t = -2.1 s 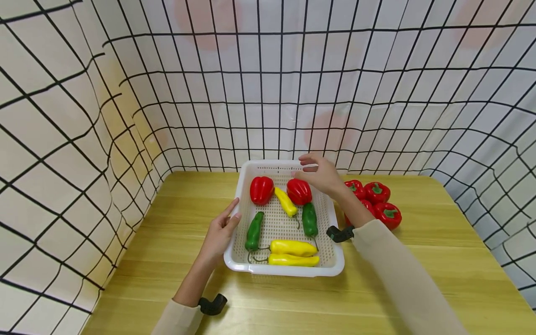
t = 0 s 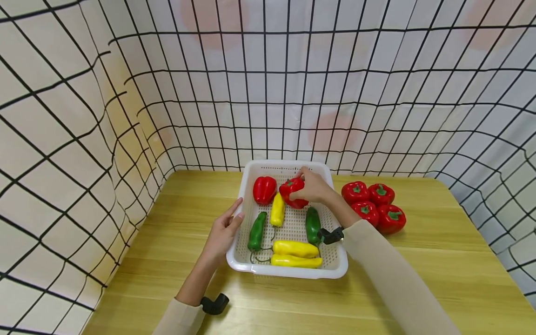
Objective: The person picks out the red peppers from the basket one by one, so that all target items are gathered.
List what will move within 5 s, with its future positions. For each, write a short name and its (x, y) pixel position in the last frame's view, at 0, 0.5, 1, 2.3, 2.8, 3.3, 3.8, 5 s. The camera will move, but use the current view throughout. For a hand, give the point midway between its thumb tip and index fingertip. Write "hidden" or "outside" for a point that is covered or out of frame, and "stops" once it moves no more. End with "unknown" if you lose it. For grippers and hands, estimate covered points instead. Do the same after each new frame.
red bell pepper: (294, 193) (297, 185) (307, 184) (364, 208) (373, 228) (373, 239) (375, 242) (381, 240)
right hand: (297, 187) (300, 183) (309, 181) (364, 205) (372, 226) (373, 235) (374, 238) (373, 209)

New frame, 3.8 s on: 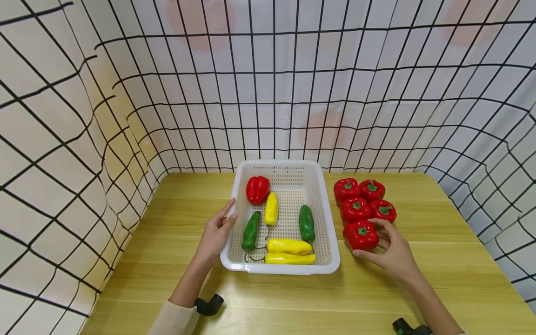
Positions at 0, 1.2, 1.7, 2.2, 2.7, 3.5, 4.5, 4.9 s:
left hand: (240, 206) (240, 205) (237, 199) (239, 195) stops
right hand: (365, 233) (363, 204) (332, 182) (299, 166) (275, 166) (267, 184) (262, 192) (262, 193)

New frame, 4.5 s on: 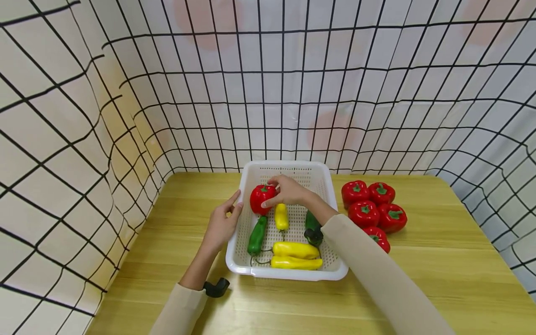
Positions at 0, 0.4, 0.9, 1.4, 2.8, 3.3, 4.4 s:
red bell pepper: (263, 199) (266, 195) (273, 190) (284, 190) (360, 204) (390, 213) (407, 240)
right hand: (268, 194) (268, 194) (276, 190) (287, 190) (366, 202) (396, 212) (412, 238)

